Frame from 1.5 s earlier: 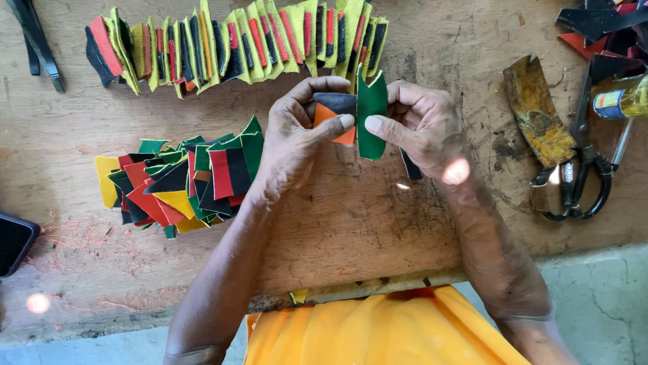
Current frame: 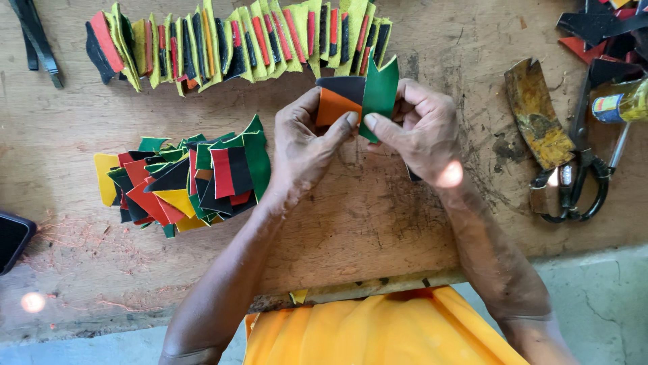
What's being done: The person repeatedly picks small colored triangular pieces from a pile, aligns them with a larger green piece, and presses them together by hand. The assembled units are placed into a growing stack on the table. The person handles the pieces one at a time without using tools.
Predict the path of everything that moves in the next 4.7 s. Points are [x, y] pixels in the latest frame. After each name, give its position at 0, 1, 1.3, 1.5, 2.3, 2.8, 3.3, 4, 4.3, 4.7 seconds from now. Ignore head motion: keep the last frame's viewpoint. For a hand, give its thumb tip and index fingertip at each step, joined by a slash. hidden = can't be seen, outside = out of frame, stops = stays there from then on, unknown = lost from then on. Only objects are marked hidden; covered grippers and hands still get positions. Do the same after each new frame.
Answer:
orange and black leather piece: [340, 101] [344, 126] [342, 130] [341, 137] [351, 133] [362, 134] [367, 145] [359, 135] stops
notched green leather piece: [379, 98] [376, 119] [374, 123] [372, 125] [383, 122] [373, 138] stops
small black rectangular strip: [413, 172] [413, 172] [413, 172] [413, 172] [413, 172] [425, 162] [369, 128] [366, 107] [388, 137] [415, 173]
left hand: [356, 115]/[355, 98] [351, 113]/[349, 90] [352, 115]/[348, 91] [352, 113]/[348, 92] [365, 126]/[356, 75] [356, 157]/[363, 108] [361, 159]/[360, 140] [358, 158]/[354, 146] [360, 156]/[354, 145] [348, 154]/[334, 104]
right hand: [371, 115]/[372, 103] [378, 107]/[376, 97] [372, 108]/[372, 110] [370, 112]/[372, 112] [377, 118]/[382, 113] [414, 164]/[424, 154] [380, 125]/[388, 123] [369, 115]/[380, 114] [373, 123]/[383, 121] [420, 181]/[429, 176]

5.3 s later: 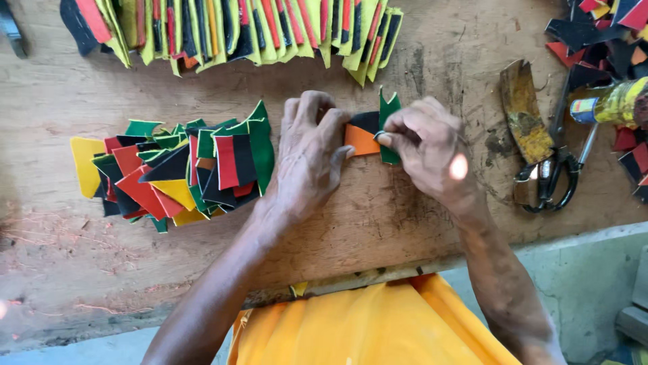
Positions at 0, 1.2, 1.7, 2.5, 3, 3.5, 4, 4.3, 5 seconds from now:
orange and black leather piece: [361, 134] [274, 134] [231, 145] [227, 155] stops
notched green leather piece: [389, 124] [315, 129] [264, 143] [262, 156] stops
small black rectangular strip: [383, 135] [441, 163] stops
red and black leather piece: hidden hidden hidden hidden hidden [435, 26] [364, 94] [375, 107] [388, 137]
triangular green leather piece: hidden hidden hidden hidden hidden [419, 22] [374, 94] [385, 111] [393, 161]
left hand: [349, 154]/[346, 116] [374, 196]/[392, 172] [362, 203]/[372, 180] [366, 72]/[391, 19] [351, 70]/[388, 16] [342, 77]/[378, 25] [361, 92]/[363, 68] [366, 112]/[371, 98] [364, 126]/[386, 117]
right hand: [369, 129]/[380, 125] [332, 133]/[331, 104] [285, 178]/[267, 169] [388, 48]/[394, 37] [386, 50]/[396, 30] [443, 27]/[447, 19] [384, 111]/[385, 101] [371, 115]/[390, 92] [415, 168]/[416, 160]

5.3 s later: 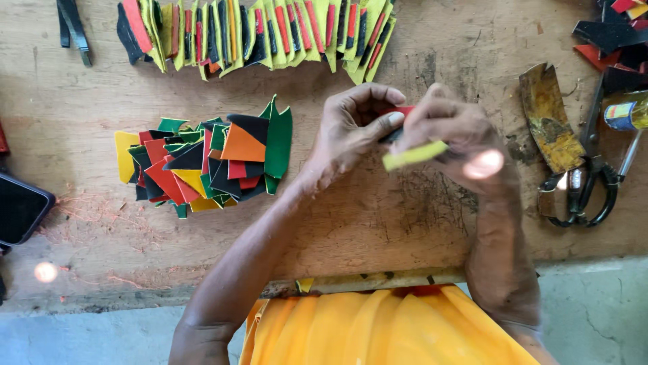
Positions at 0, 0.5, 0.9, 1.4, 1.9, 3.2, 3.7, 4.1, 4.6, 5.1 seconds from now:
red and black leather piece: [399, 122] [387, 105] [380, 102] [380, 102] [381, 102] [383, 113] [379, 118] [376, 119] [375, 121] [385, 114]
triangular green leather piece: [415, 155] [445, 84] [419, 100] [417, 103] [419, 105] [421, 114] [419, 116] [416, 118] [419, 124] [426, 113]
left hand: [400, 112]/[403, 98] [384, 101]/[382, 76] [386, 98]/[385, 77] [386, 99]/[387, 76] [386, 99]/[388, 77] [395, 107]/[397, 96] [386, 105]/[392, 103] [388, 105]/[392, 106] [392, 117]/[392, 105] [391, 112]/[393, 83]
right hand: [398, 157]/[396, 151] [444, 96]/[447, 75] [424, 106]/[427, 84] [420, 109]/[422, 84] [420, 108]/[422, 84] [418, 108]/[421, 95] [410, 109]/[419, 98] [408, 112]/[414, 103] [410, 112]/[414, 106] [420, 109]/[421, 98]

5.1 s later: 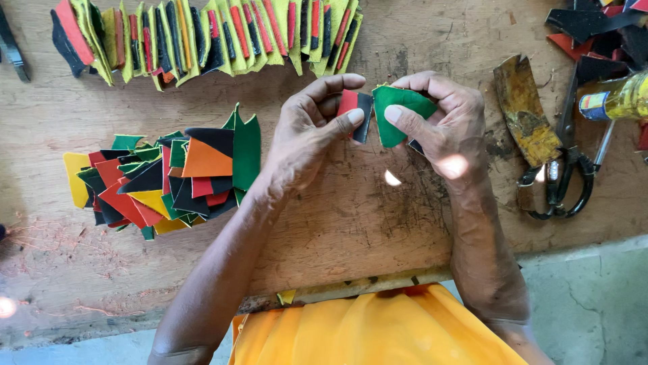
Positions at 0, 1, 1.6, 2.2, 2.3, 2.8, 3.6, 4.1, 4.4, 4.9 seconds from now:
red and black leather piece: [355, 115] [349, 118] [346, 115] [343, 115] [342, 115] [345, 113] [348, 105] [346, 109] [346, 108] [351, 97]
triangular green leather piece: [399, 113] [391, 116] [387, 110] [383, 113] [383, 113] [386, 109] [390, 102] [388, 105] [389, 105] [393, 101]
left hand: [362, 112]/[362, 80] [361, 113]/[357, 79] [357, 118]/[351, 75] [357, 122]/[351, 80] [358, 121]/[354, 80] [358, 123]/[353, 77] [364, 130]/[355, 82] [363, 135]/[360, 85] [362, 132]/[359, 89] [361, 124]/[356, 82]
right hand: [392, 109]/[393, 95] [382, 111]/[388, 96] [383, 118]/[380, 105] [376, 124]/[378, 109] [373, 123]/[375, 110] [385, 121]/[379, 108] [380, 116]/[384, 104] [381, 127]/[382, 108] [380, 126]/[386, 111] [380, 119]/[386, 103]

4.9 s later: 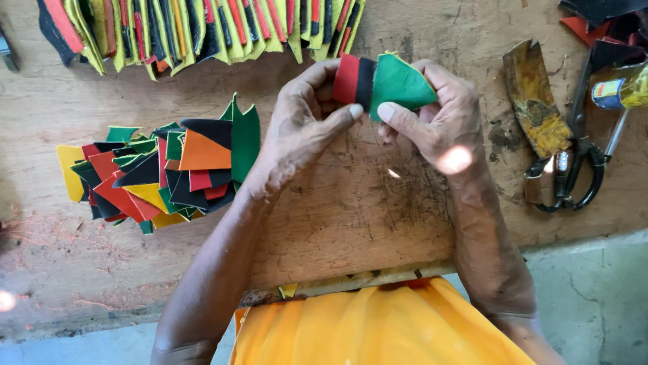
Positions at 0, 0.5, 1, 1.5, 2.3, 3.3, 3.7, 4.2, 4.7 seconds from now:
red and black leather piece: [354, 82] [346, 92] [348, 98] [348, 104] [352, 124] [335, 125] [336, 133] [340, 131] [342, 138]
triangular green leather piece: [399, 86] [389, 94] [390, 95] [385, 103] [391, 131] [308, 125] stops
left hand: [364, 111]/[359, 66] [361, 105]/[356, 66] [371, 112]/[364, 74] [362, 108]/[358, 77] [369, 111]/[365, 83] [325, 161]/[339, 139] [330, 164]/[339, 144] [332, 159]/[342, 139] [338, 167]/[342, 153]
right hand: [385, 105]/[391, 89] [383, 102]/[379, 89] [379, 99]/[381, 92] [380, 103]/[379, 97] [447, 92]/[453, 81] [351, 124]/[358, 125] [355, 126]/[360, 120] [351, 122]/[362, 118] [349, 85]/[362, 92]

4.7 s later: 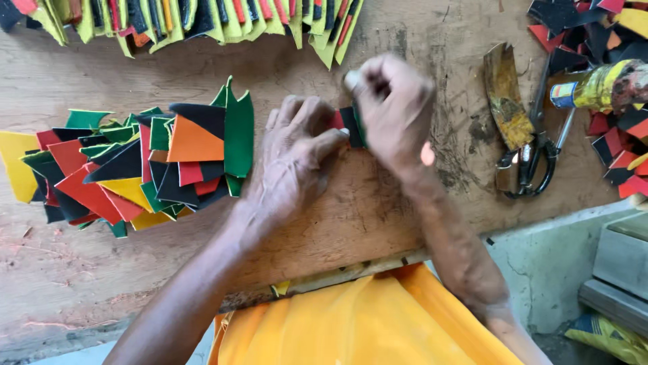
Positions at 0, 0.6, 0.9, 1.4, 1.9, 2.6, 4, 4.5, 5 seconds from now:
small black rectangular strip: hidden hidden [384, 147] [383, 155] [381, 163] [396, 173] stops
red and black leather piece: [346, 125] [345, 126] [349, 130] [350, 128] [347, 124] [342, 141] [275, 148] [232, 160] [226, 172]
triangular green leather piece: [360, 120] [360, 120] [360, 120] [360, 120] [360, 120] [402, 156] [312, 129] [228, 120] [229, 125]
left hand: [341, 155]/[347, 140] [343, 147]/[336, 132] [337, 149]/[338, 135] [335, 151]/[334, 143] [348, 147]/[337, 105] [352, 139]/[340, 103] [360, 161]/[371, 145] [344, 130]/[331, 94] [352, 95]/[346, 28]
right hand: [353, 69]/[366, 78] [360, 121]/[371, 118] [389, 160]/[398, 155] [347, 125]/[361, 124] [383, 168]/[398, 157] [378, 144]/[373, 124] [330, 110]/[314, 107] [224, 95]/[203, 77] [355, 9]/outside

